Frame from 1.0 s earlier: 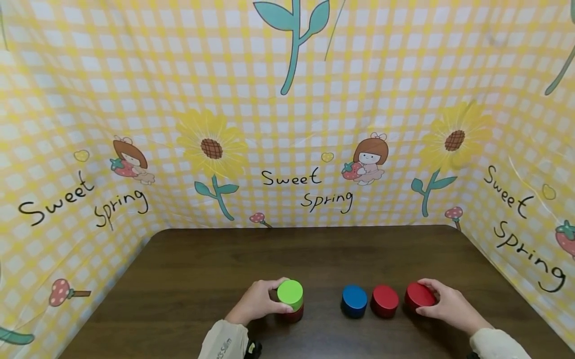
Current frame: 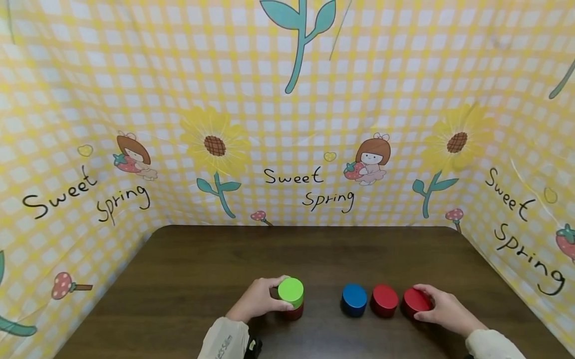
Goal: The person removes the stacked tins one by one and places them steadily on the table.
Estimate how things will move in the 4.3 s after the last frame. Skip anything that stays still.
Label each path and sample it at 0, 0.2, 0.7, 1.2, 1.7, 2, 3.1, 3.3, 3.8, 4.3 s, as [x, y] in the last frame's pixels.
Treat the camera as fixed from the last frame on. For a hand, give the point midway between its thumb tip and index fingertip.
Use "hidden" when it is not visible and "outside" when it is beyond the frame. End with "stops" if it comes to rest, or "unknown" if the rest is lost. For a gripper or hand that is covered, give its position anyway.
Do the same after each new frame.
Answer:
left hand: [282, 288] [282, 289] [283, 289] [284, 287] [281, 298] [280, 303] [280, 303] [280, 305] stops
right hand: [400, 298] [400, 300] [401, 297] [398, 282] [372, 273] [358, 273] [295, 281] [287, 285] [279, 288] [279, 290]

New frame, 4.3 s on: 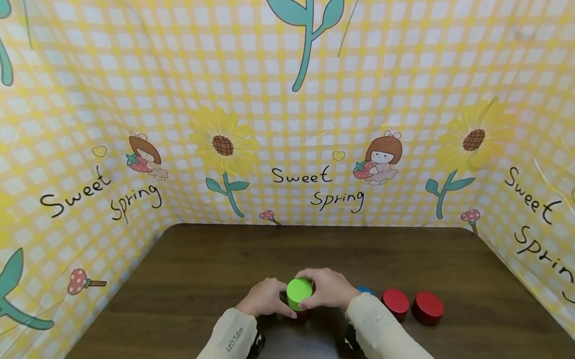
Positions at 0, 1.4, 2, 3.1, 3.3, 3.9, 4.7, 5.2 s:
green round tin: [299, 293] [340, 286] [370, 285] [401, 286] [407, 287] [437, 294] [465, 298] [463, 302]
right hand: [286, 290] [327, 283] [356, 282] [386, 283] [391, 284] [419, 290] [447, 291] [446, 295]

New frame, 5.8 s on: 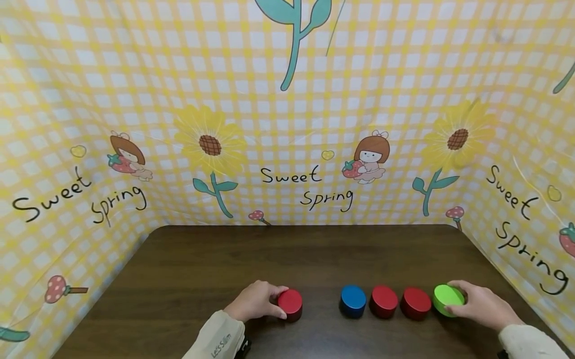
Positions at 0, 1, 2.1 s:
red round tin: [289, 304] [290, 304] [322, 300]
left hand: [280, 301] [280, 300] [311, 296]

